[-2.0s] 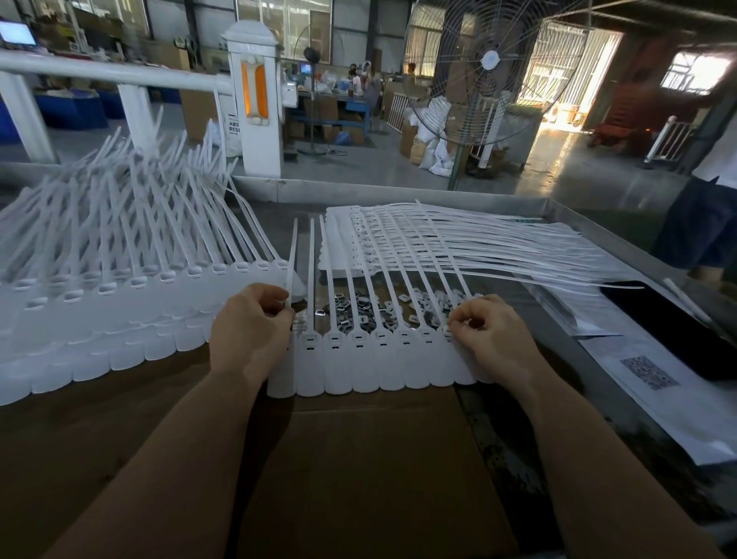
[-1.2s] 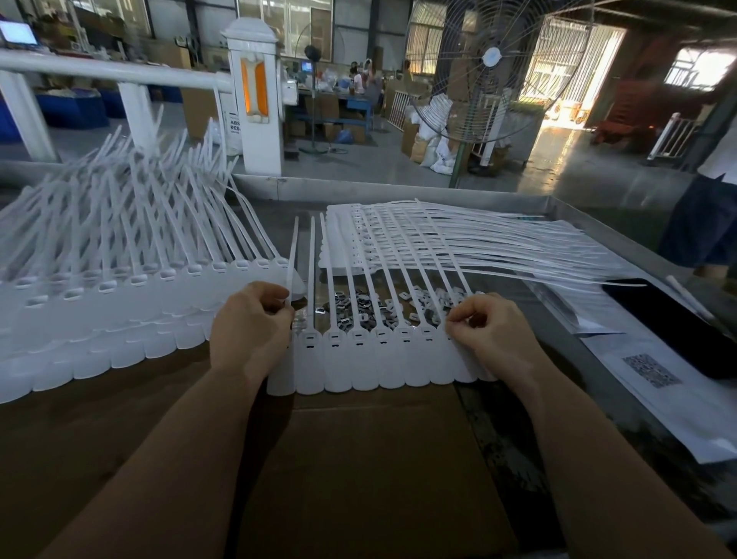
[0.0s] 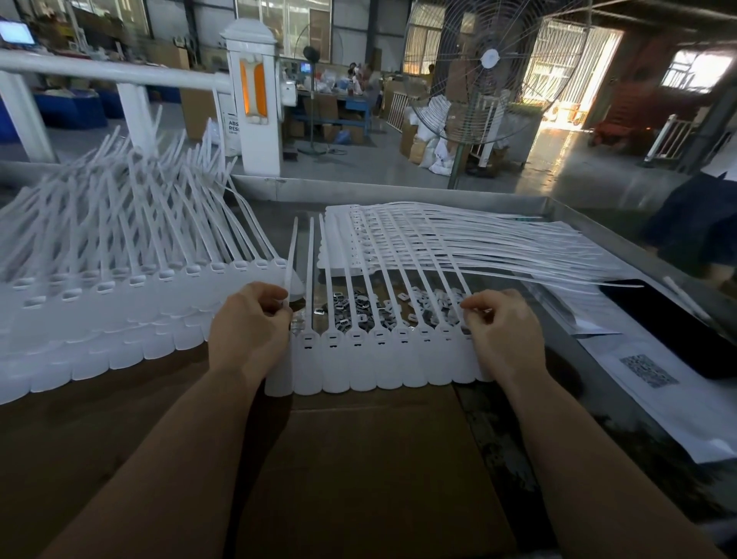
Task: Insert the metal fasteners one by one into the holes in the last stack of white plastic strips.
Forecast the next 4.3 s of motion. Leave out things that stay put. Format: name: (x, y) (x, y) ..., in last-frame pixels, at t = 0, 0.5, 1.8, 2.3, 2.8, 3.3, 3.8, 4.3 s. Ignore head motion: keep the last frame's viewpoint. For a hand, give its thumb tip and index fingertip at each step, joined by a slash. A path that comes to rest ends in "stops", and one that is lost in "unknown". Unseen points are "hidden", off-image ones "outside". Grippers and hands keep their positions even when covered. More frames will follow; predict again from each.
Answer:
right hand: (471, 306)/(462, 301) (466, 303)/(455, 294) (487, 301)/(487, 288) (484, 299)/(478, 290) (474, 308)/(469, 300) (468, 320)/(460, 319) (462, 322)/(460, 319) (460, 324)/(468, 313)

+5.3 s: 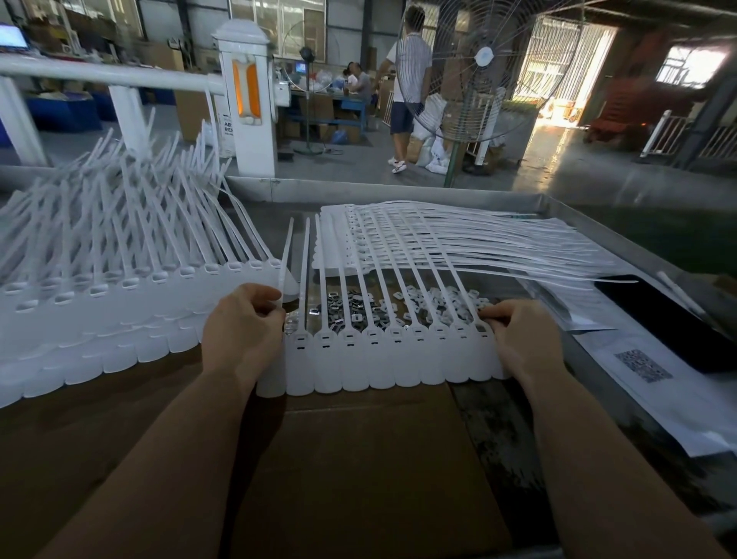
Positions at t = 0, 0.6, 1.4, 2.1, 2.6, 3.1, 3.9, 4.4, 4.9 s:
right hand: (490, 312)/(480, 308) (497, 298)/(488, 297) (485, 313)/(479, 310) (482, 319)/(474, 320) (476, 324)/(470, 322) (480, 320)/(470, 326) (470, 328)/(474, 324) (484, 305)/(477, 308) (482, 301)/(474, 307)

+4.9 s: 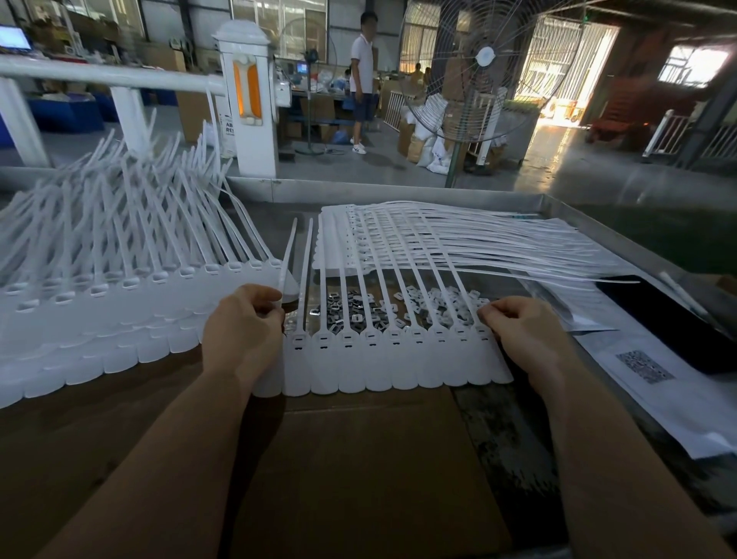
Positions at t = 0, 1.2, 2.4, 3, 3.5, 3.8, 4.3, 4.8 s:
white plastic seal strip sheet: (374, 340) (378, 336) (379, 337) (387, 312) (392, 298) (394, 290) (403, 275) (424, 255)
left hand: (275, 302)/(275, 287) (274, 300)/(275, 287) (274, 294)/(277, 282) (259, 286)/(268, 277) (238, 263)/(270, 277) (224, 258)/(268, 279) (226, 255)/(277, 287) (246, 260)/(286, 290)
right hand: (483, 303)/(474, 309) (471, 301)/(474, 291) (459, 306)/(459, 303) (477, 289)/(477, 283) (484, 280)/(483, 272) (487, 277)/(495, 274) (497, 270)/(500, 267) (510, 269)/(519, 271)

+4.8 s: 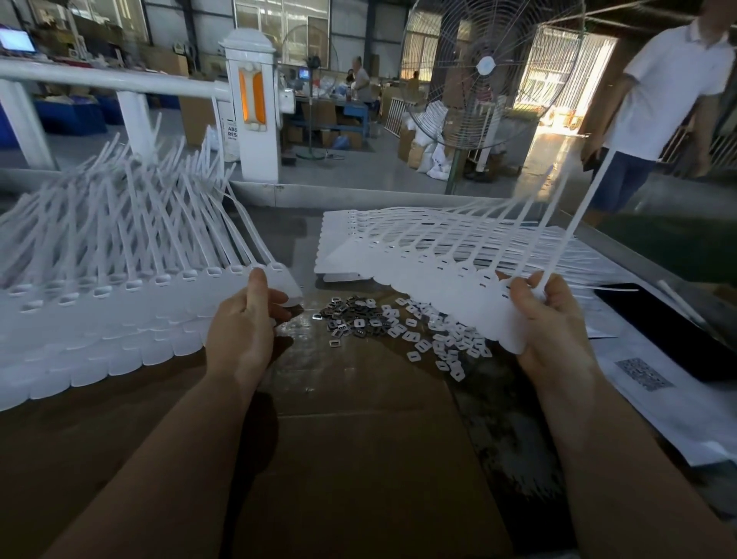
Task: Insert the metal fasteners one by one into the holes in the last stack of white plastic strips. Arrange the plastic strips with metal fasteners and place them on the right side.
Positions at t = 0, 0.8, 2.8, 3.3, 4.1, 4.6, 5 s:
white plastic seal strip sheet: (426, 263) (411, 253) (361, 239) stops
pile of small white fasteners: (443, 335) (443, 335) (443, 335) (443, 335) (443, 335) (431, 334) (421, 332)
left hand: (251, 266)/(289, 296) (283, 282)/(301, 309) (287, 296)/(298, 312) stops
right hand: (511, 278)/(520, 280) (460, 276)/(468, 276) (368, 256)/(365, 254) unknown

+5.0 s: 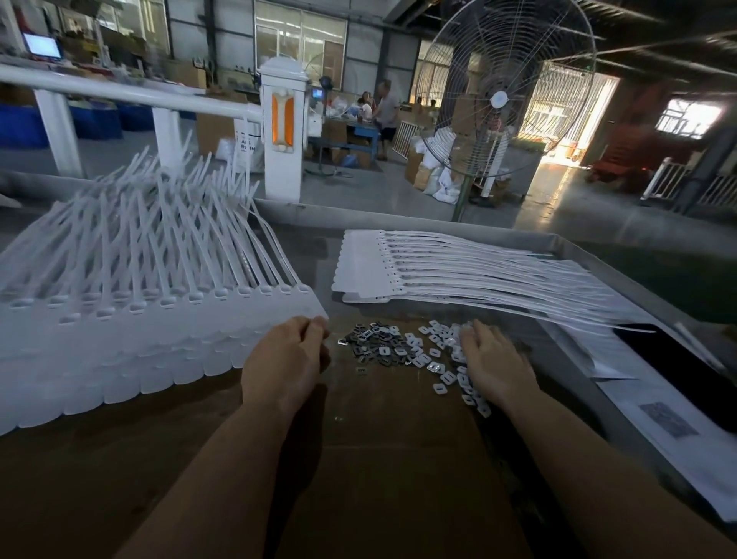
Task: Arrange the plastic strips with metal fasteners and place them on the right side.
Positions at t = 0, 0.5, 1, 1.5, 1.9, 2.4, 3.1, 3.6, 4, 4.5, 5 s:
white plastic seal strip sheet: (191, 308) (191, 308) (191, 308) (191, 308) (191, 308) (191, 308) (183, 308) (188, 306) (224, 301) (270, 310) (256, 316)
pile of small white fasteners: (448, 355) (445, 340) (456, 334) stops
left hand: (317, 313)/(325, 326) (317, 314)/(323, 324) (316, 314)/(326, 327) (316, 315)/(327, 330) (316, 314)/(327, 332) (310, 314)/(324, 327) (310, 312)/(322, 332) (309, 311)/(323, 323) (340, 302)/(336, 332) (326, 317)/(319, 317) (358, 345)/(348, 340)
right hand: (462, 326)/(471, 315) (426, 330)/(437, 305) (401, 357)/(418, 318) (385, 336)/(399, 304) (354, 308)/(342, 308) (323, 300)/(317, 316) (319, 299)/(316, 306) (309, 286)/(304, 281) (348, 273)/(347, 265) (386, 287)/(386, 277) (372, 299)/(372, 293)

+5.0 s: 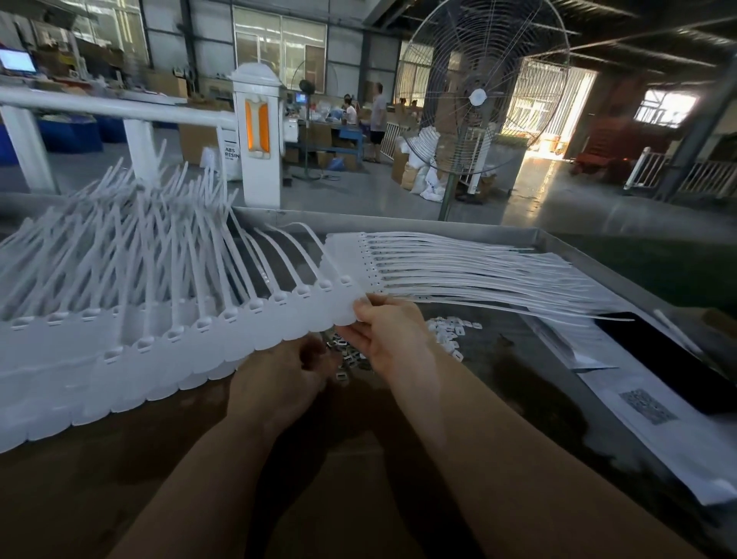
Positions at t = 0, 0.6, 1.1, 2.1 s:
white plastic seal strip sheet: (231, 326) (208, 332) (208, 334) (169, 342)
left hand: (339, 349)/(330, 344) (354, 358)/(344, 356) (349, 358)/(340, 352) (296, 359)/(308, 355)
right hand: (351, 303)/(351, 296) (333, 318)/(331, 315) (366, 348)/(350, 349) (393, 389)/(373, 382)

